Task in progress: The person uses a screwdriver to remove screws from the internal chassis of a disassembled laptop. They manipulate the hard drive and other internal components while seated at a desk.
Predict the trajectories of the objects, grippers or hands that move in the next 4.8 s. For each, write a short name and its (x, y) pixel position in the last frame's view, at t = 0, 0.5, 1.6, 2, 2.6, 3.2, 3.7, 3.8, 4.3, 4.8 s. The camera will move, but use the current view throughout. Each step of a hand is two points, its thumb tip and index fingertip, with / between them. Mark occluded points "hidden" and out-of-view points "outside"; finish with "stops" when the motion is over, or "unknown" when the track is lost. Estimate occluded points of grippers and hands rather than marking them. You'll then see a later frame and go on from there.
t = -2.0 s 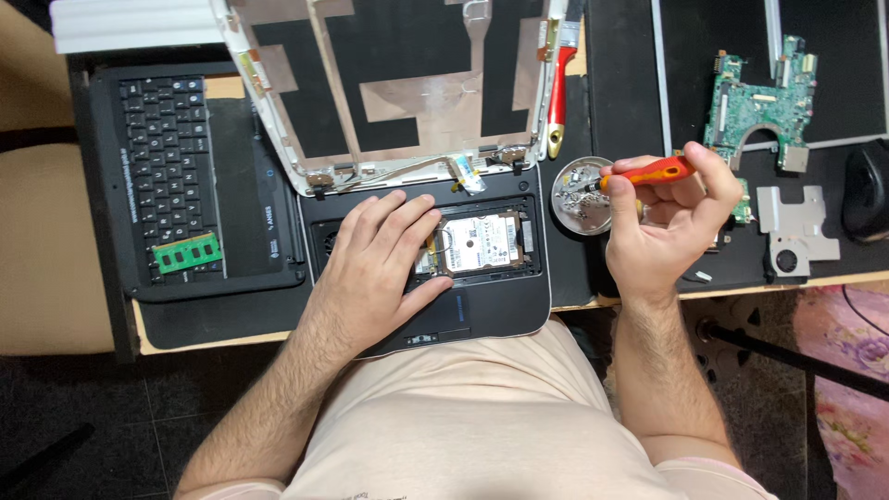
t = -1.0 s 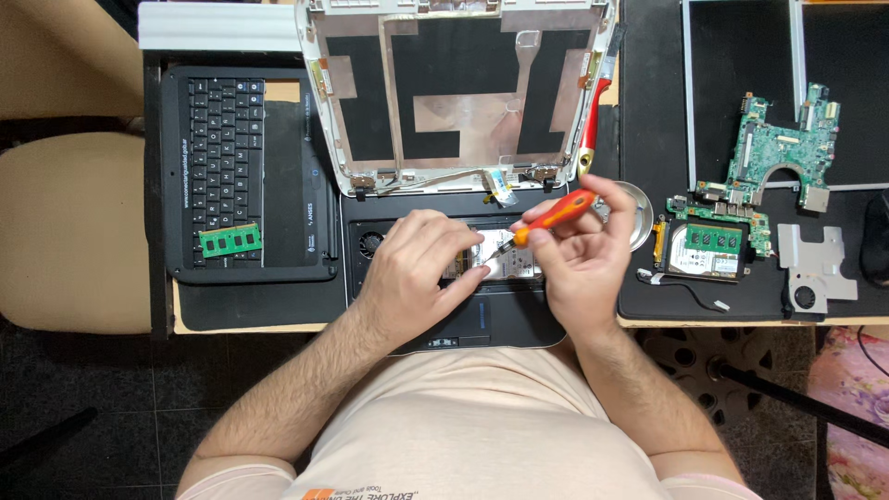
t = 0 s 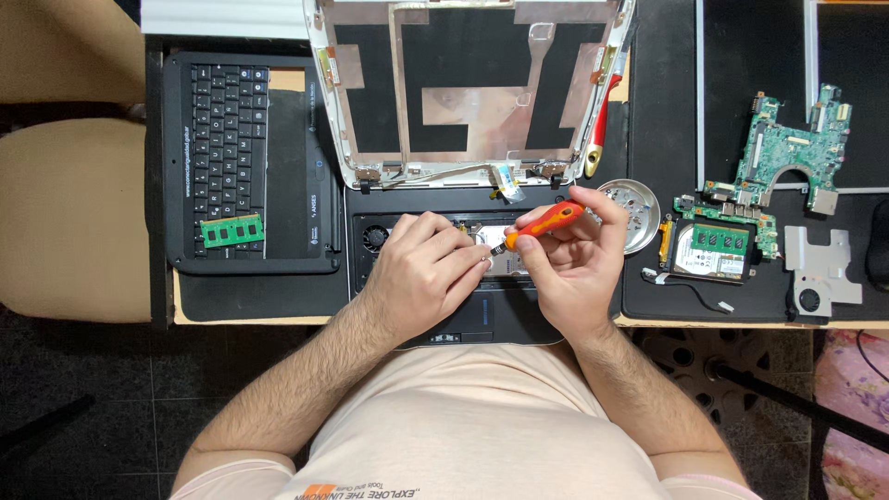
red and orange screwdriver: (538, 226) (538, 226) (546, 235) (546, 235) (541, 240) (516, 221) (481, 214) stops
left hand: (490, 257)/(489, 253) (490, 257)/(488, 252) (486, 255)/(488, 248) (487, 257)/(490, 249) (488, 256)/(489, 251) (469, 264)/(460, 246) (474, 271)/(459, 248) (474, 271)/(460, 246) (474, 271)/(460, 243) (473, 270)/(461, 238)
right hand: (520, 240)/(578, 190) (518, 241)/(576, 190) (526, 250)/(599, 205) (526, 249)/(598, 205) (517, 257)/(588, 210) (501, 237)/(555, 197) (470, 219)/(492, 195) (469, 219)/(486, 197) stops

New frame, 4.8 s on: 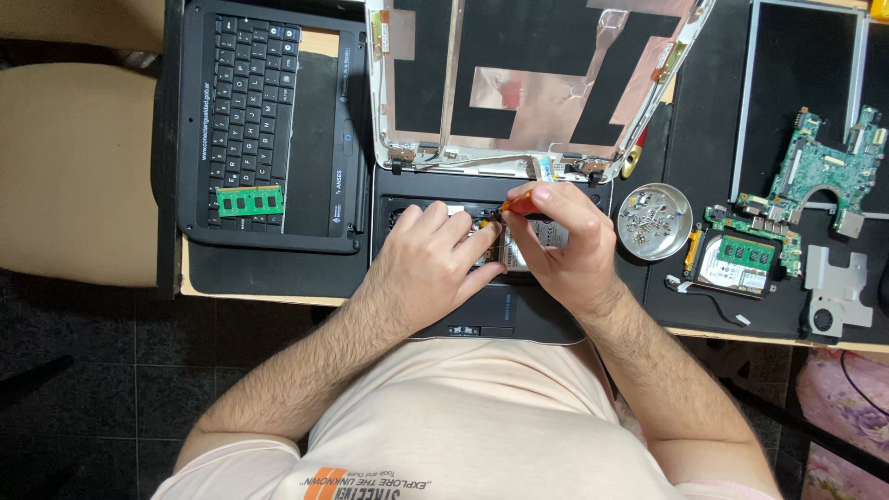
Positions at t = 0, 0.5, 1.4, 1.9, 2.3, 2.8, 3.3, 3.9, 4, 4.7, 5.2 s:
red and orange screwdriver: (520, 206) (513, 208) (513, 207) (515, 205) (513, 205) (511, 204) (508, 211) (554, 218) (576, 232) (580, 248) (566, 250)
left hand: (503, 263)/(493, 229) (502, 266)/(490, 234) (503, 264)/(493, 230) (501, 265)/(491, 233) (503, 264)/(490, 234) (502, 265)/(490, 233) (502, 265)/(488, 234) (468, 229)/(465, 237) (471, 233)/(458, 245) (438, 260)/(440, 252) (500, 285)/(486, 227)
right hand: (509, 209)/(533, 190) (506, 209)/(522, 194) (500, 212)/(519, 195) (506, 209)/(530, 193) (500, 212)/(523, 195) (503, 210)/(521, 196) (501, 212)/(518, 200) (527, 228)/(589, 210) (551, 242)/(624, 222) (582, 254)/(596, 207) (565, 254)/(572, 205)

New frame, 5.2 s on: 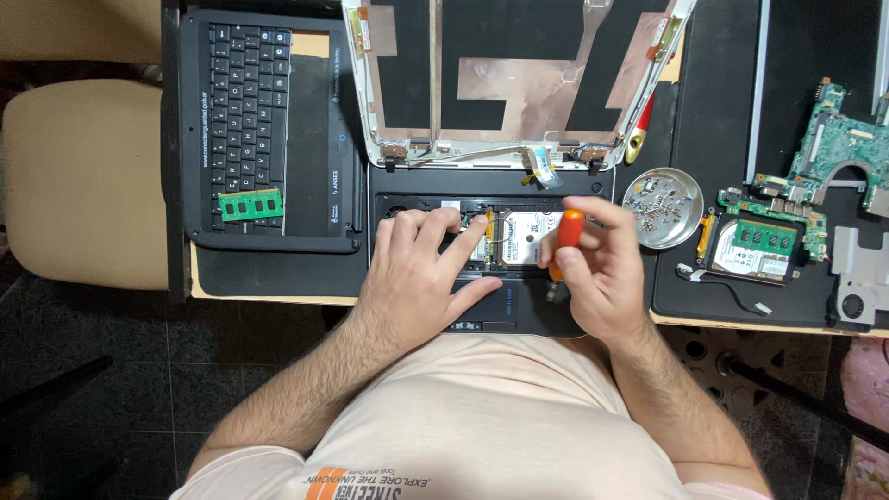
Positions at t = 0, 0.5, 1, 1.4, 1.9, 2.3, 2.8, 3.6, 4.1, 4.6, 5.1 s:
red and orange screwdriver: (567, 242) (558, 240) (538, 246) (528, 243) (530, 247) hidden hidden hidden hidden hidden (497, 278)
left hand: (499, 280)/(483, 222) (497, 279)/(487, 233) (499, 279)/(485, 229) (499, 278)/(484, 230) (499, 278)/(484, 230) (498, 278)/(486, 230) (497, 280)/(486, 230) (498, 278)/(487, 226) (497, 278)/(488, 228) (490, 271)/(473, 256) (490, 277)/(488, 269)
right hand: (565, 246)/(572, 196) (533, 239)/(570, 234) (520, 242)/(511, 233) (514, 243)/(512, 233) (512, 237)/(509, 230) (511, 235)/(509, 227) (516, 225)/(509, 224) (517, 217)/(510, 212) (517, 215)/(508, 206) (507, 261)/(498, 261) (488, 285)/(496, 283)

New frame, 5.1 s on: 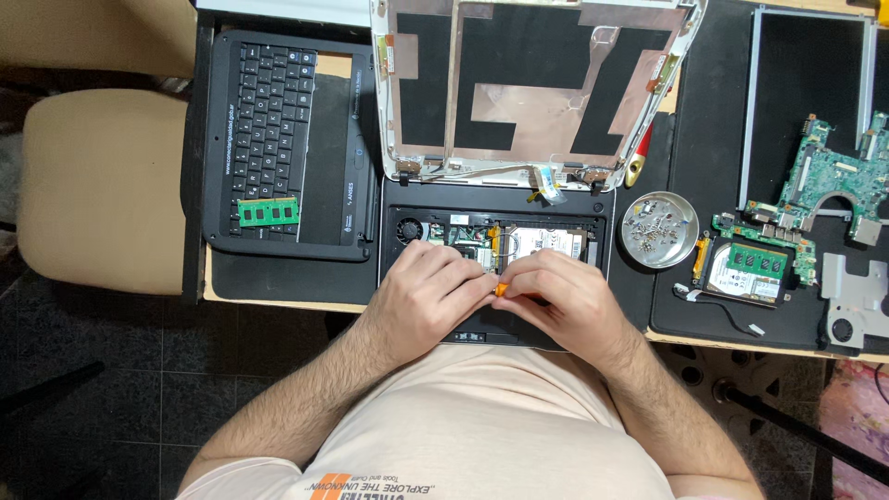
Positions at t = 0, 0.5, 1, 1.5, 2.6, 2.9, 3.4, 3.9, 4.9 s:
right hand: (493, 297)/(501, 296) (501, 299)/(500, 301) (518, 243)/(514, 239) (512, 245)/(500, 239) (505, 252)/(498, 239) (507, 251)/(498, 241) (509, 249)/(503, 241) (505, 246)/(501, 239) (502, 243)/(504, 239)

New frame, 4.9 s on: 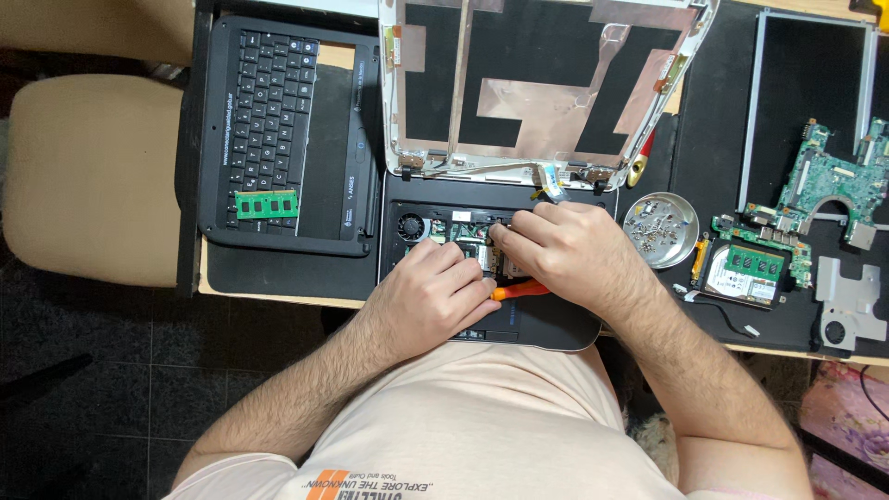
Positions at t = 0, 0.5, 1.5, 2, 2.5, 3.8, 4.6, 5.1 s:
right hand: (505, 240)/(506, 236) (500, 235)/(501, 229) (503, 236)/(501, 231) (498, 257)/(503, 240) (490, 252)/(497, 241) (514, 243)/(507, 236) (510, 241)/(504, 232) (507, 240)/(505, 237)

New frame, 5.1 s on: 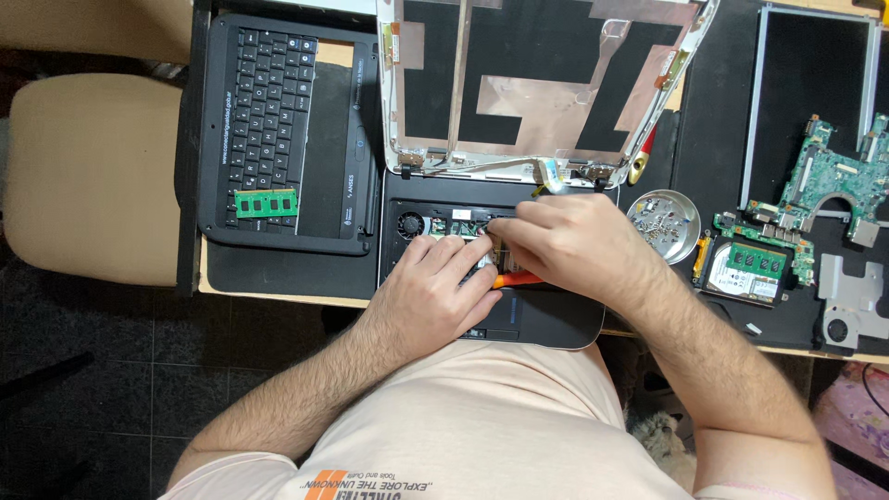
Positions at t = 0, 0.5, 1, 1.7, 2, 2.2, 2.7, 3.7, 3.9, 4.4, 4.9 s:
red and orange screwdriver: (513, 279) (510, 280) (510, 280) (522, 291) (532, 289) (530, 291) (529, 295) (574, 298) (571, 301) (576, 312) (731, 265)
left hand: (500, 288)/(491, 272) (498, 285)/(489, 275) (501, 284)/(491, 276) (498, 293)/(496, 279) (486, 282)/(490, 277) (488, 282)/(489, 282) (490, 286)/(490, 288) (379, 261)/(379, 254) (381, 262)/(387, 234) (402, 240)/(422, 207) (399, 240)/(422, 214)
right hand: (508, 238)/(506, 235) (510, 242)/(504, 235) (506, 244)/(502, 235) (514, 293)/(509, 281) (525, 292)/(519, 275) (526, 292)/(520, 280) (525, 298)/(522, 286) (555, 290)/(566, 290) (548, 293)/(558, 292) (553, 305)/(559, 308) (714, 252)/(719, 240)

